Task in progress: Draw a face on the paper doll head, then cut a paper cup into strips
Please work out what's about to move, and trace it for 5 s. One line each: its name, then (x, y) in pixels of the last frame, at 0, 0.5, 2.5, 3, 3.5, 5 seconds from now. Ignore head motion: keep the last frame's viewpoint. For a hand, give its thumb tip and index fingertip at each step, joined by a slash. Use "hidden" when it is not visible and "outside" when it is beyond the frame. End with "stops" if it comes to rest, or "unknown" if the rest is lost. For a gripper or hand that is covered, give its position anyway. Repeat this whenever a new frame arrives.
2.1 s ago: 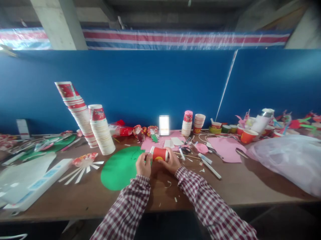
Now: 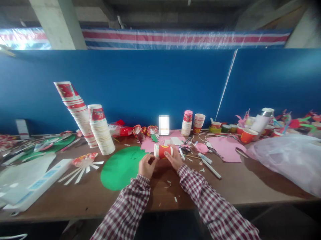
red and white paper cup with yellow emblem: (163, 151) (164, 152) (166, 144) (165, 149) (164, 151) (161, 155)
left hand: (158, 158)/(156, 160) (162, 162)/(159, 164) (160, 149)/(161, 151) (157, 150)/(158, 151) (154, 150)/(155, 152) (151, 149)/(152, 153)

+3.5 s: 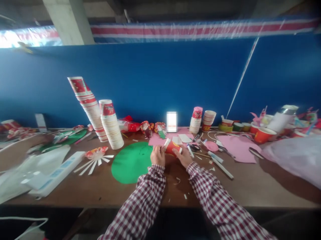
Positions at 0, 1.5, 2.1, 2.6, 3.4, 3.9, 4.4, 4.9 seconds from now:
red and white paper cup with yellow emblem: (173, 148) (170, 152) (170, 152) (169, 151) (167, 151) (169, 150) stops
left hand: (162, 146)/(164, 148) (160, 145)/(160, 149) (160, 146)/(160, 149) (162, 146)/(160, 152) (155, 144)/(157, 144) (163, 147)/(161, 152) (160, 146)/(161, 152) (160, 146)/(160, 149)

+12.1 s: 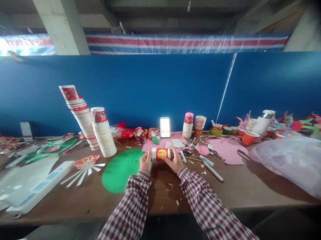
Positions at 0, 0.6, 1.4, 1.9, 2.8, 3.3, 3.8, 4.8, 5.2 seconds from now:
left hand: (150, 150)/(154, 155) (146, 150)/(152, 154) (150, 150)/(152, 155) (150, 150)/(155, 153) (156, 152)/(162, 157) (162, 158)/(162, 159) (155, 153)/(155, 157) (157, 154)/(158, 159) (157, 154)/(157, 157)
right hand: (164, 158)/(167, 148) (163, 160)/(166, 150) (161, 163)/(164, 151) (165, 156)/(167, 148) (166, 154)/(167, 151) (170, 150)/(170, 148) (165, 155)/(167, 149) (166, 154)/(168, 149) (168, 152)/(170, 147)

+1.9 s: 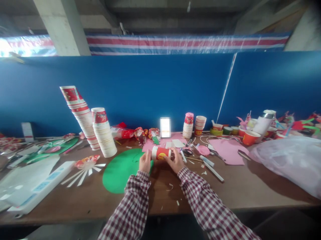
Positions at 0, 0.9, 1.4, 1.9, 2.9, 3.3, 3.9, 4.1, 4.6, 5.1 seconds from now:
red and white paper cup with yellow emblem: (161, 153) (162, 157) (165, 153) (162, 153) (164, 153) (165, 152) (163, 153) (163, 154) (163, 152) (166, 150)
left hand: (150, 150)/(155, 153) (156, 152)/(162, 157) (162, 158)/(162, 159) (155, 153)/(155, 157) (157, 154)/(158, 159) (157, 154)/(157, 157) (156, 154)/(157, 158) (154, 153)/(156, 157) (158, 155)/(158, 157) (153, 153)/(156, 155)
right hand: (165, 157)/(167, 149) (166, 154)/(167, 151) (170, 151)/(170, 149) (165, 155)/(167, 149) (166, 154)/(168, 149) (168, 152)/(170, 147) (166, 155)/(168, 148) (166, 154)/(169, 148) (167, 154)/(169, 147) (171, 151)/(172, 145)

